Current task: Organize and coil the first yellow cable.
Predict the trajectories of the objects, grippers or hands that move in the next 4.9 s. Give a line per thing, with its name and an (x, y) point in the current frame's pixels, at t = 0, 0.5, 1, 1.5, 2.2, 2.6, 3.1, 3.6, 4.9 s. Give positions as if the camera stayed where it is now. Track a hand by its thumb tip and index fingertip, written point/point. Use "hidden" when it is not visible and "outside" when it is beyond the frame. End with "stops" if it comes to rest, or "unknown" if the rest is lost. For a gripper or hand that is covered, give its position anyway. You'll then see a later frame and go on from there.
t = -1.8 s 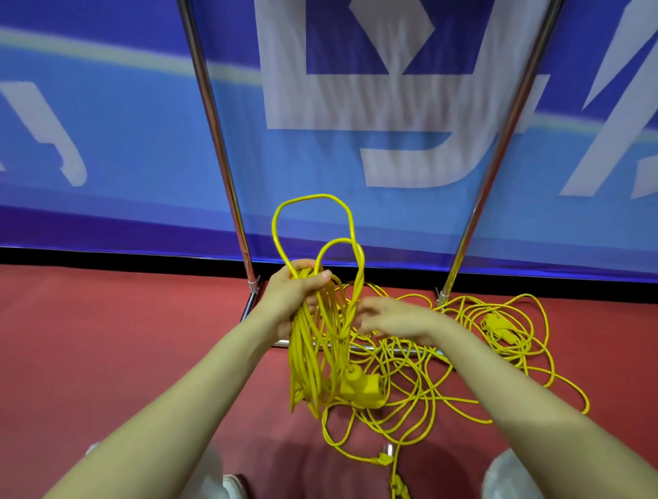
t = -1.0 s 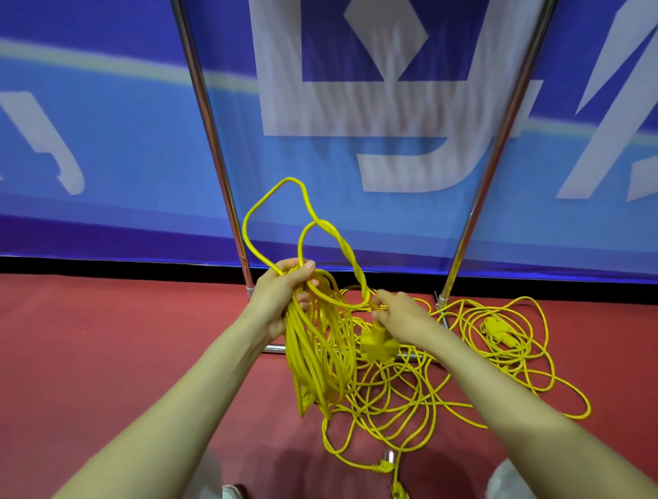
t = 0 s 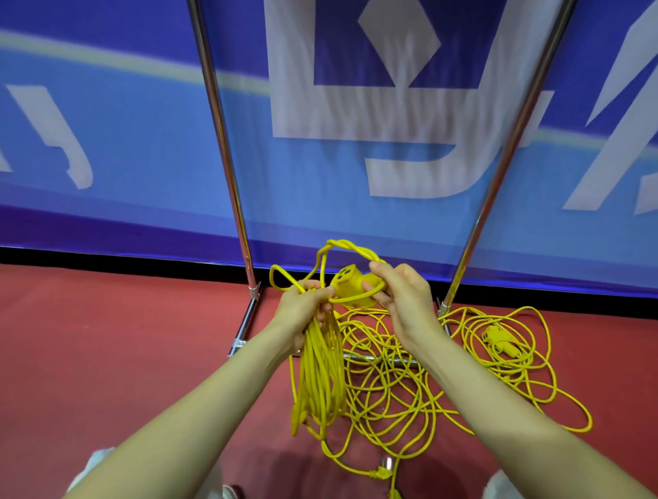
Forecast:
yellow extension cable: (322, 350) (341, 342) (328, 312) (317, 332) (296, 309) (317, 331) (314, 333) (339, 348) (317, 296)
left hand: (334, 287)/(325, 286) (344, 280)/(343, 276) (339, 281)/(342, 265) (333, 274)/(336, 267) (300, 253)/(284, 240) (327, 281)/(308, 267) (337, 294)/(317, 281) (347, 301)/(337, 301) (319, 258)/(296, 241)
right hand: (372, 264)/(384, 275) (399, 257)/(399, 258) (392, 249)/(374, 254) (361, 268)/(353, 275) (383, 309)/(391, 318) (375, 269)/(372, 271) (391, 251)/(382, 276) (418, 226)/(410, 248) (377, 268)/(380, 276)

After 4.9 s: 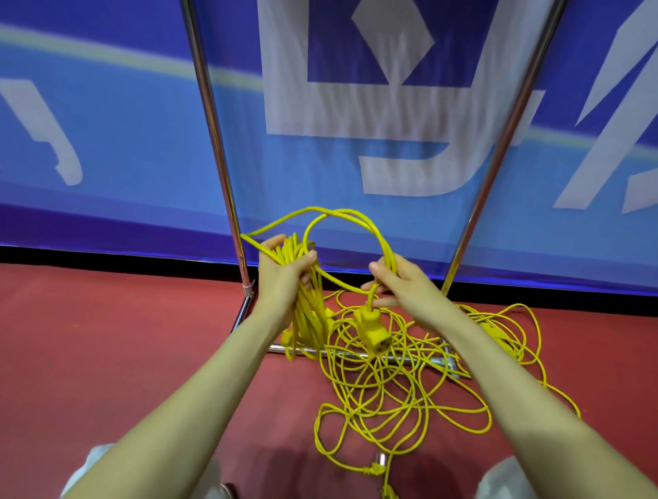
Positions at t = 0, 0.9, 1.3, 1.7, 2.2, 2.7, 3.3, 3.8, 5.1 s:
yellow extension cable: (311, 293) (306, 322) (307, 326) (294, 292) (277, 318) (275, 325) (305, 291) (299, 305) (308, 338)
left hand: (313, 255)/(289, 239) (317, 279)/(301, 262) (314, 284)/(297, 266) (309, 256)/(290, 234) (301, 283)/(296, 246) (297, 258)/(290, 255) (254, 218)/(265, 224) (267, 230)/(271, 236) (329, 259)/(328, 270)
right hand: (371, 265)/(373, 273) (402, 250)/(390, 257) (400, 245)/(392, 258) (373, 323)/(370, 325) (360, 313)/(358, 322) (413, 265)/(405, 266) (397, 343)/(376, 335) (350, 343)/(321, 339) (332, 296)/(343, 281)

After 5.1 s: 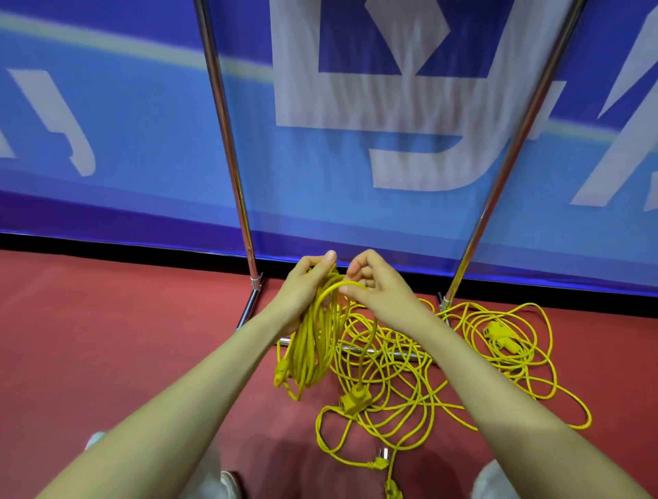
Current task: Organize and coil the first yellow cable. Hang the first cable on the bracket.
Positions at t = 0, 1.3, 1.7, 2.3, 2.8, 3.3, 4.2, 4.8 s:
yellow extension cable: (314, 331) (332, 317) (340, 315) (354, 313) (380, 336) (378, 335) (342, 259) (298, 74)
right hand: (339, 289)/(350, 275) (371, 280)/(382, 274) unknown

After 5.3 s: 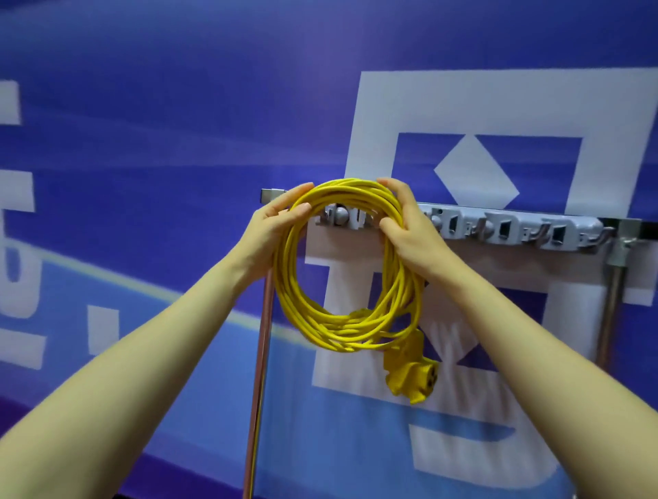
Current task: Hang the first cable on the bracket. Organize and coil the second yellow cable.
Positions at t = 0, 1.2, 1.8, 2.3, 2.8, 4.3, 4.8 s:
left hand: (308, 208)/(314, 188) (315, 204)/(311, 192) (312, 210)/(312, 195) (301, 243)/(312, 197) (309, 254)/(309, 201) outside outside
right hand: (386, 220)/(376, 182) (378, 208)/(379, 185) (378, 208)/(374, 179) (378, 224)/(385, 191) (386, 250)/(397, 201) outside outside

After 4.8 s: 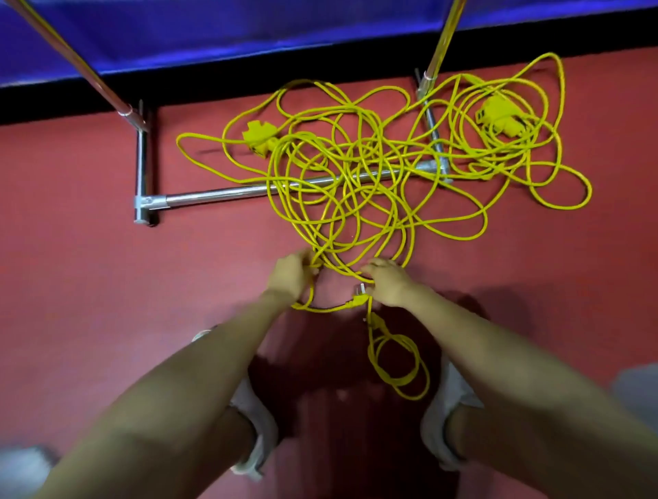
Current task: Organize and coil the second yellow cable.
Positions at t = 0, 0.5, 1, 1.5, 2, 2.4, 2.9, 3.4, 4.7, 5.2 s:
yellow extension cable: (337, 196) (340, 205) (345, 206) (360, 202) (352, 191) (342, 187) (343, 191) (347, 189) (345, 194) (338, 210)
left hand: (313, 273)/(313, 262) (269, 135)/(257, 127) (191, 50)/(182, 14) (305, 146)/(334, 129) outside outside outside outside (203, 28)/outside (317, 30)/(271, 26)
right hand: (364, 290)/(360, 268) (343, 224)/(337, 198) outside outside outside outside outside outside outside outside

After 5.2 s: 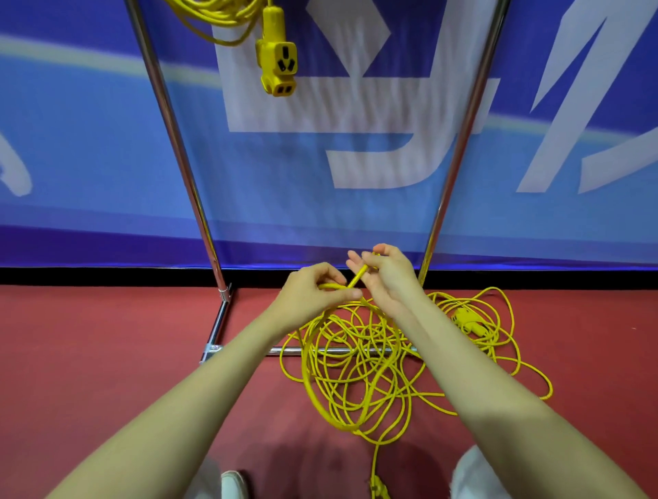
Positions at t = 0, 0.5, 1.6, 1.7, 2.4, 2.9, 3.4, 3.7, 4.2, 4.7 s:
left hand: (358, 291)/(344, 287) (322, 266)/(328, 258) (281, 244)/(283, 251) (294, 260)/(298, 262) (326, 278)/(332, 286) (301, 252)/(312, 253) (297, 257)/(296, 282) (301, 275)/(305, 273) (279, 237)/(289, 234) (305, 247)/(313, 269)
right hand: (358, 259)/(367, 249) (347, 253)/(358, 271) (361, 250)/(369, 281) (371, 249)/(365, 262) (360, 271)/(363, 266) (347, 269)/(341, 277) (341, 283)/(334, 287) (326, 294)/(322, 303) (319, 309)/(319, 308) (337, 287)/(336, 237)

